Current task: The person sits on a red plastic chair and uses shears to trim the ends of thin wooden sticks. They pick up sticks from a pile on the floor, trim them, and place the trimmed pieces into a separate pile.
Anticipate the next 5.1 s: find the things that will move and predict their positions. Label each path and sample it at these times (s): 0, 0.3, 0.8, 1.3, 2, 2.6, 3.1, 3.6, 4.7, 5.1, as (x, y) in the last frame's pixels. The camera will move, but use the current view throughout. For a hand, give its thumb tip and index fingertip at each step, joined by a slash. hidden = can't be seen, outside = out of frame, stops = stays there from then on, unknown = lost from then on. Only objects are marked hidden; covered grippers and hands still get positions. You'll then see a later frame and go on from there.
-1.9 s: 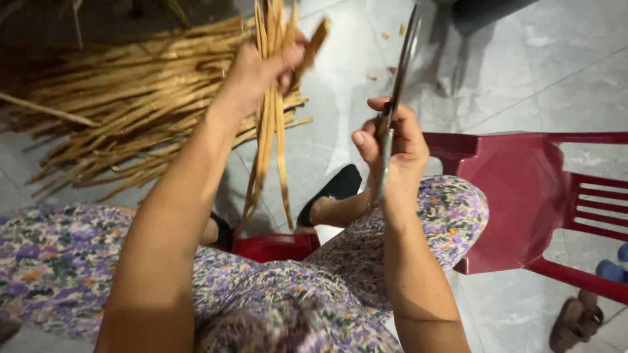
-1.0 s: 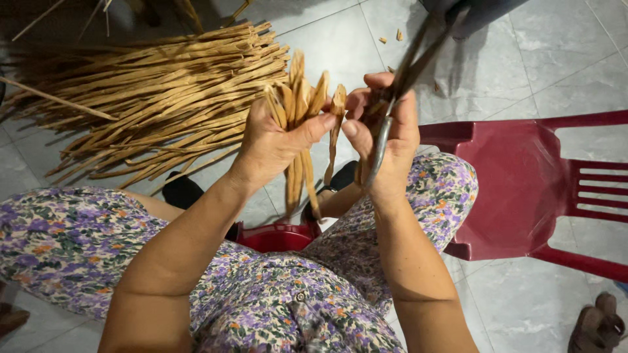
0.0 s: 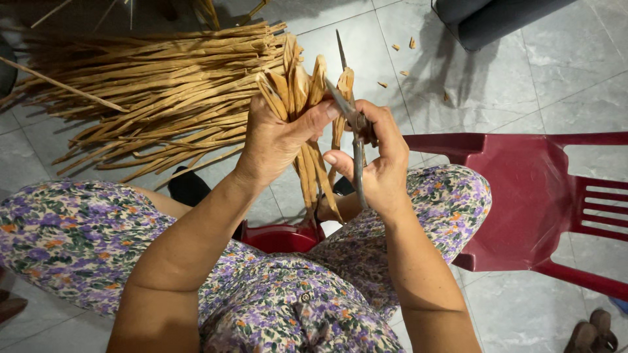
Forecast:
large metal shears: (356, 122) (357, 123) (353, 120) (419, 102) (404, 89) (426, 93) (420, 120) (347, 130) (349, 131) (386, 115)
bundle of thin tan sticks: (304, 127) (304, 128) (300, 125) (271, 116) (253, 110) (308, 121) (318, 139) (284, 131) (295, 133) (280, 110)
right hand: (321, 156)/(354, 108) (322, 155)/(351, 111) (324, 150)/(351, 110) (389, 119)/(392, 108) (375, 107)/(383, 97) (375, 113)/(410, 83) (352, 135)/(391, 106) (313, 172)/(345, 111) (316, 162)/(343, 118) (348, 139)/(366, 114)

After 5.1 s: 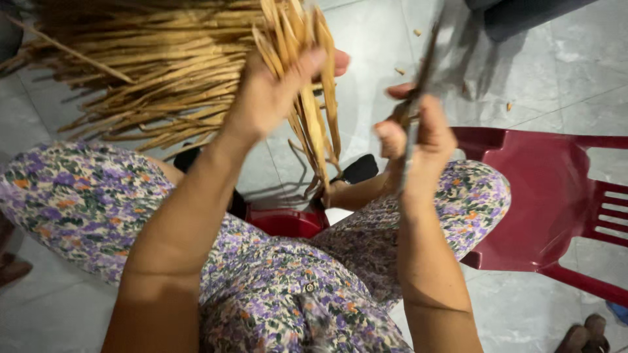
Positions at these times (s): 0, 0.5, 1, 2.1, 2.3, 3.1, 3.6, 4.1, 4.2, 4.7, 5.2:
large metal shears: (416, 101) (433, 91) (436, 76) (483, 96) (475, 98) (383, 109) (379, 109) (376, 110) (375, 110) (398, 82) (373, 141)
bundle of thin tan sticks: (304, 88) (261, 104) (268, 95) (330, 131) (337, 131) (325, 117) (324, 117) (324, 118) (323, 118) (327, 86) (351, 83)
left hand: (311, 54)/(326, 53) (287, 44)/(282, 42) (272, 68)/(271, 64) (366, 125)/(371, 116) (371, 133)/(374, 112) (352, 111)/(356, 89) (354, 109)/(356, 92) (352, 105)/(356, 90) (352, 105)/(356, 88) (351, 77)/(360, 60) (384, 106)/(363, 66)
right hand: (374, 124)/(393, 99) (399, 110)/(409, 91) (404, 95)/(413, 79) (408, 125)/(436, 79) (394, 125)/(424, 79) (339, 143)/(385, 87) (335, 139)/(381, 89) (338, 139)/(371, 92) (338, 138)/(369, 94) (347, 132)/(380, 81) (336, 126)/(355, 86)

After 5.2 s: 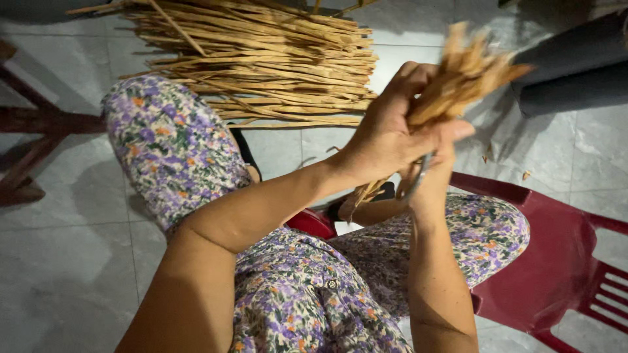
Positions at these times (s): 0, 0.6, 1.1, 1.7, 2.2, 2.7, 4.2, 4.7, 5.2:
large metal shears: (424, 165) (482, 172) (527, 186) outside outside (627, 258) (528, 135) (491, 118) (440, 114)
bundle of thin tan sticks: (432, 108) (502, 134) (550, 145) (498, 121) (496, 134) (467, 98) stops
small bunch of thin tan sticks: hidden hidden hidden hidden hidden hidden (419, 129) (420, 123) (416, 113)
left hand: (459, 133)/(450, 96) (421, 185)/(424, 155) (432, 168)/(439, 144) (438, 90)/(443, 88) (426, 168)/(427, 166) (374, 135)/(382, 128) (398, 132)/(408, 128) (428, 116)/(433, 107) (420, 107)/(418, 101)
right hand: (397, 142)/(419, 115) (450, 140)/(471, 124) (520, 138)/(535, 133) outside outside/(627, 246) outside (478, 127)/(505, 110) (434, 127)/(480, 95) (397, 140)/(440, 100)

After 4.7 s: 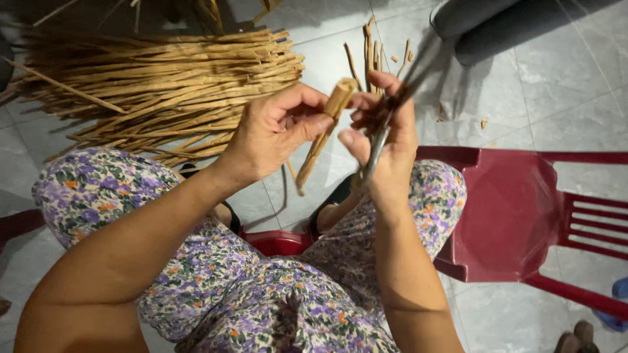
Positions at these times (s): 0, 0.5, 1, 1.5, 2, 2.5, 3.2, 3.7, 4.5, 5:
large metal shears: (392, 106) (343, 114) (342, 119) (345, 110) (404, 104) (413, 107) (414, 101) (381, 120) (348, 126) (350, 132)
small bunch of thin tan sticks: (324, 132) (315, 123) (314, 125) (280, 91) (209, 112) (178, 121) (272, 78) (288, 113) (300, 123) (306, 119)
left hand: (328, 123)/(332, 112) (316, 117)/(314, 110) (315, 116)/(313, 108) (272, 64)/(267, 55) unknown
right hand: (338, 133)/(376, 83) (308, 156)/(340, 98) (311, 151)/(334, 109) (317, 131)/(329, 112) (382, 110)/(385, 98) (386, 123)/(392, 110) (385, 115)/(391, 98) (348, 144)/(366, 107) (315, 158)/(340, 112) (318, 163)/(341, 114)

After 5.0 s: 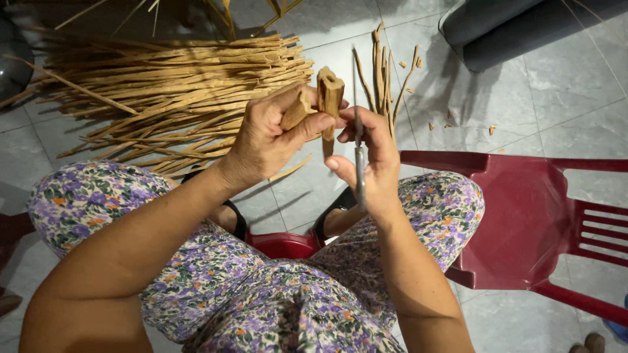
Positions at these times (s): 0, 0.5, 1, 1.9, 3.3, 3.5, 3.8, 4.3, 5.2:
large metal shears: (358, 132) (359, 124) (358, 128) (349, 130) (397, 112) (402, 114) (409, 110) (411, 111) (364, 128)
small bunch of thin tan sticks: (314, 118) (312, 124) (310, 125) (311, 138) hidden hidden (249, 132) (260, 121) (312, 132)
left hand: (331, 123)/(327, 117) (329, 127)/(328, 117) (322, 116)/(330, 105) (326, 125)/(320, 120) unknown
right hand: (325, 163)/(349, 114) (325, 152)/(332, 123) (319, 154)/(346, 116) (309, 160)/(350, 113) (374, 120)/(373, 115) (380, 125)/(379, 118) (387, 124)/(387, 120) (386, 122)/(388, 114) (330, 153)/(360, 113)

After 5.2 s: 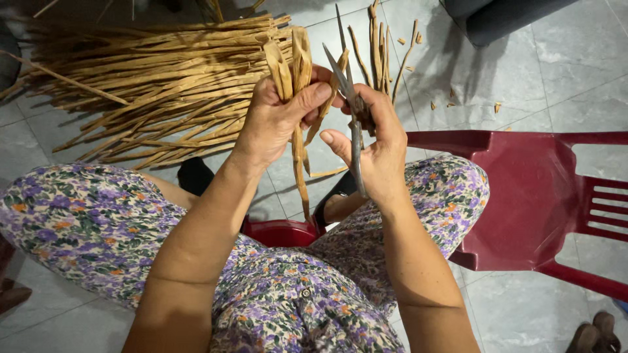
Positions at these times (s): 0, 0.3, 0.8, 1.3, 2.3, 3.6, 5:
large metal shears: (354, 106) (358, 109) (374, 104) (424, 94) (369, 101) (355, 114) (425, 92)
small bunch of thin tan sticks: (299, 113) (304, 110) (276, 99) (272, 124) (298, 97) (297, 111) (289, 92)
left hand: (325, 88)/(333, 82) (329, 88)/(336, 83) (283, 62)/(295, 61) (285, 94)/(282, 87) (318, 66)/(322, 59) (313, 79)/(313, 76) (314, 69)/(311, 67)
right hand: (319, 135)/(349, 91) (322, 131)/(348, 98) (341, 119)/(356, 99) (397, 107)/(402, 100) (334, 126)/(371, 86) (324, 122)/(345, 95) (393, 110)/(404, 97)

